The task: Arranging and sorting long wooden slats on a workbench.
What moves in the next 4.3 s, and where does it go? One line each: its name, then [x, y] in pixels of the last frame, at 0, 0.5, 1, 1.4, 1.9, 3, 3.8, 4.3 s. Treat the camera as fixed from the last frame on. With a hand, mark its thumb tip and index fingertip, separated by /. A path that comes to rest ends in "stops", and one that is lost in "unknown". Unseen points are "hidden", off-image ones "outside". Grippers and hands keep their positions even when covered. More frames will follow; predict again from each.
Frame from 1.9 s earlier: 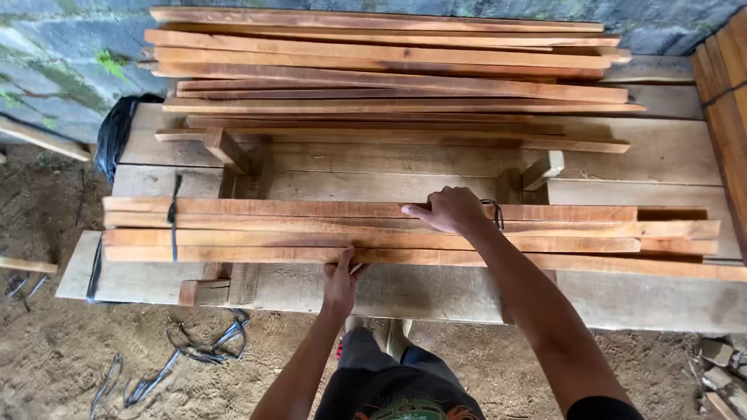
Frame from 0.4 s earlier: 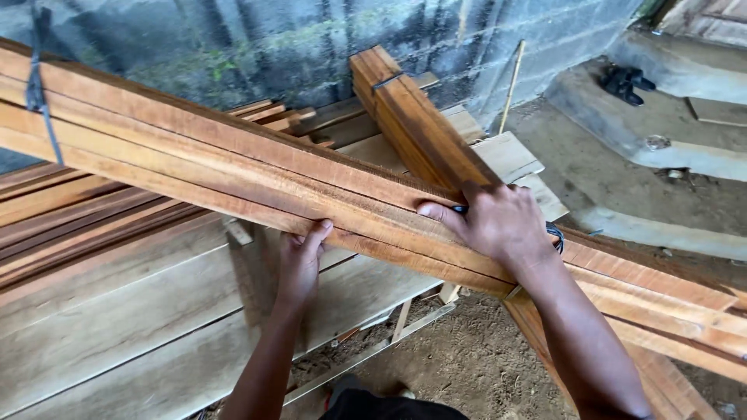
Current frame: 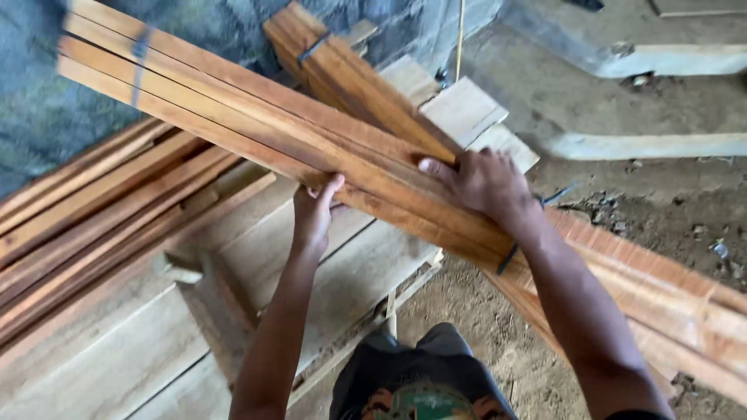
tied bundle of wooden slats: [391, 192] [410, 174] [398, 160] [399, 159] [395, 146] [296, 10] stops
left hand: [343, 176]/[325, 173] [362, 136]/[353, 146] [380, 145]/[345, 125] [389, 131]/[355, 122] [401, 140]/[378, 119] outside outside outside
right hand: [430, 166]/[427, 153] [439, 146]/[459, 172] [399, 179]/[420, 120] [400, 175]/[412, 118] [405, 161]/[415, 115] outside/[170, 392] outside outside

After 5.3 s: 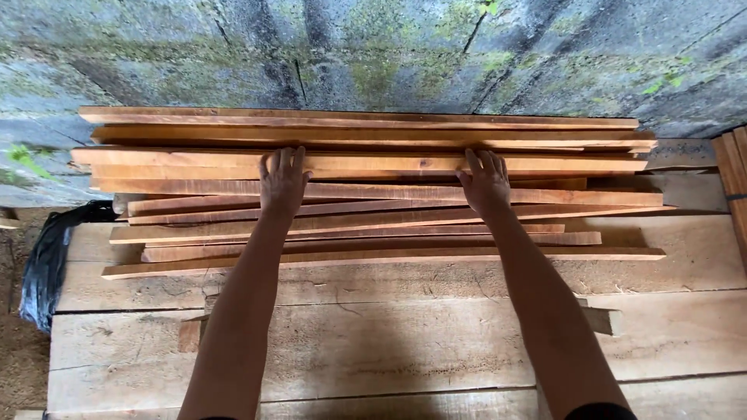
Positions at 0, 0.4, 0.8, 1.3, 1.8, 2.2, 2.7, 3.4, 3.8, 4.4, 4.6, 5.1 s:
long wooden slat with a knot: [373, 163] [375, 174] [382, 297] [384, 289] [384, 285] [385, 295] [388, 318] [393, 327] [392, 330] [391, 347] [401, 356] [395, 368]
left hand: [303, 171]/[297, 149] [291, 197]/[282, 182] [285, 379]/[273, 361] [316, 349]/[309, 332] [321, 345]/[308, 323] [313, 361]/[307, 340] [302, 402]/[306, 392] [306, 407]/[308, 401] [306, 377]/[307, 364] [305, 394]/[295, 394] [307, 388]/[299, 395] [329, 418]/[314, 402]
right hand: [455, 170]/[466, 149] [472, 198]/[486, 183] [509, 353]/[531, 338] [471, 340]/[490, 321] [476, 340]/[486, 321] [487, 362]/[495, 339] [492, 376]/[504, 368] [497, 390]/[503, 379] [497, 383]/[497, 361] [483, 385]/[489, 361] [484, 402]/[497, 382] [481, 402]/[487, 389]

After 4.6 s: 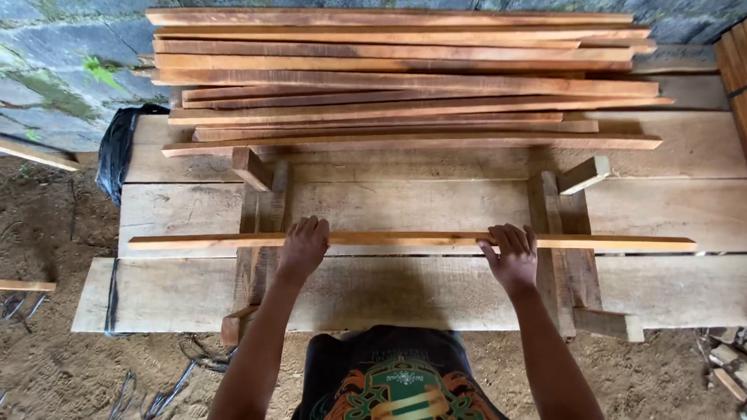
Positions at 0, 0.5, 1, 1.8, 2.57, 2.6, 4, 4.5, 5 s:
long wooden slat with a knot: [409, 239] [402, 247] [402, 267] [409, 287] [415, 295] [415, 293] [409, 301] stops
long reddish wooden slat: [404, 83] [404, 83] [404, 83] [404, 83] [404, 83] [404, 83] [388, 87] [390, 97] [419, 136]
left hand: [327, 235]/[321, 236] [346, 250]/[333, 241] [342, 272]/[336, 251] [343, 292]/[336, 287] [351, 307]/[339, 296] [352, 310]/[340, 298] [330, 90]/[326, 63] [331, 95]/[322, 79] [326, 144]/[317, 119]
right hand: [477, 240]/[489, 226] [476, 251]/[481, 242] [477, 277]/[491, 265] [487, 293]/[496, 289] [488, 305]/[498, 293] [490, 306]/[499, 295] [462, 85]/[474, 52] [468, 104]/[479, 89] [524, 151]/[553, 136]

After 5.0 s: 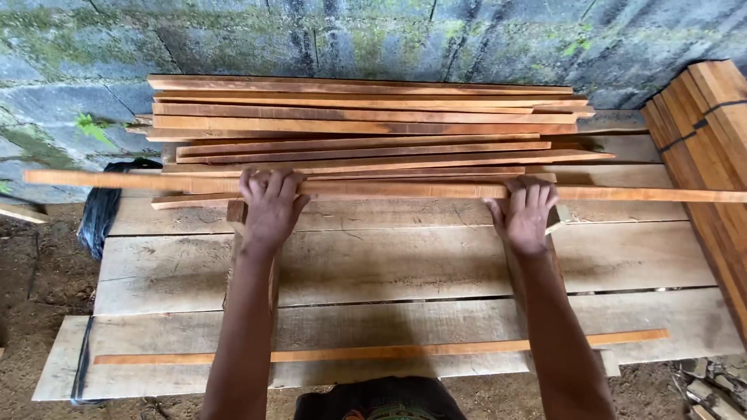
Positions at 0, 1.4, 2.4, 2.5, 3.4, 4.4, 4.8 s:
long reddish wooden slat: [394, 189] [389, 241] [396, 260] [396, 259] [395, 283] [394, 327] [389, 333]
left hand: [310, 198]/[302, 176] [332, 241]/[318, 229] [322, 271]/[316, 266] [323, 270]/[316, 266] [332, 294]/[321, 301] [322, 323]/[311, 339] [327, 286]/[319, 285]
right hand: [485, 199]/[508, 186] [451, 239]/[459, 228] [463, 270]/[465, 261] [464, 269]/[465, 260] [467, 290]/[474, 284] [470, 311]/[482, 320] [468, 272]/[471, 274]

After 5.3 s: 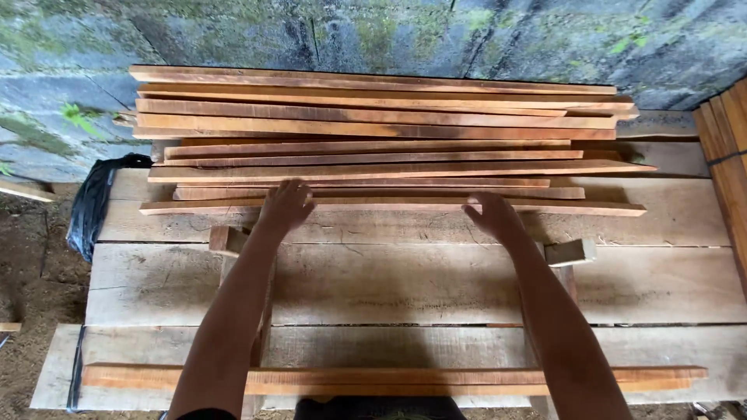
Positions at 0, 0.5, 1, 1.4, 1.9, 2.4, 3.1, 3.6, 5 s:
long wooden slat with a dark patch: [376, 129] [367, 129] [378, 141] [382, 167] [378, 261] [386, 266] [388, 273] [385, 279] [393, 319]
left hand: [311, 203]/[308, 195] [317, 140]/[314, 112] [310, 148]/[304, 138] [297, 170]/[284, 154] [321, 271]/[293, 256] [325, 277]/[304, 261] [314, 276]/[305, 258] [312, 296]/[304, 278] [319, 334]/[306, 336]
right hand: [468, 209]/[469, 202] [439, 138]/[446, 115] [447, 142]/[455, 127] [469, 178]/[492, 160] [456, 283]/[478, 271] [449, 280]/[465, 264] [463, 287]/[468, 269] [464, 298]/[469, 282] [474, 347]/[482, 341]

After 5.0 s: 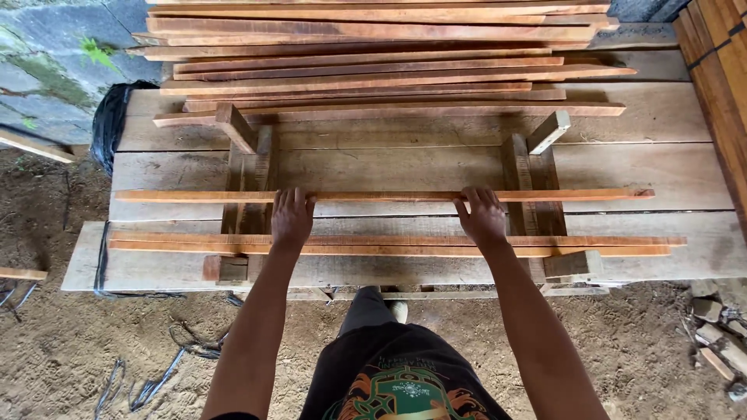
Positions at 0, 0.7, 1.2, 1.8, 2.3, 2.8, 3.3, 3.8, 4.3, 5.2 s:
long wooden slat with a dark patch: [385, 196] [381, 232] stops
long wooden slat: [371, 30] [371, 30] [371, 30] [362, 44] [368, 49] [368, 58] [382, 148] [386, 157] [392, 161] [392, 178]
left hand: [316, 197]/[304, 200] [311, 205]/[299, 224] [296, 100]/[287, 96] [305, 34]/[302, 15] [306, 33]/[305, 18] [298, 44]/[289, 20] [305, 146]/[300, 128] [330, 155]/[322, 135] [330, 152]/[321, 143] [318, 176]/[319, 171]
right hand: [456, 201]/[464, 195] [455, 197]/[467, 212] [447, 85]/[453, 89] [434, 29]/[438, 4] [422, 24]/[424, 20] [434, 47]/[454, 39] [450, 138]/[462, 122] [439, 152]/[445, 137] [444, 153]/[450, 145] [454, 174]/[456, 165]

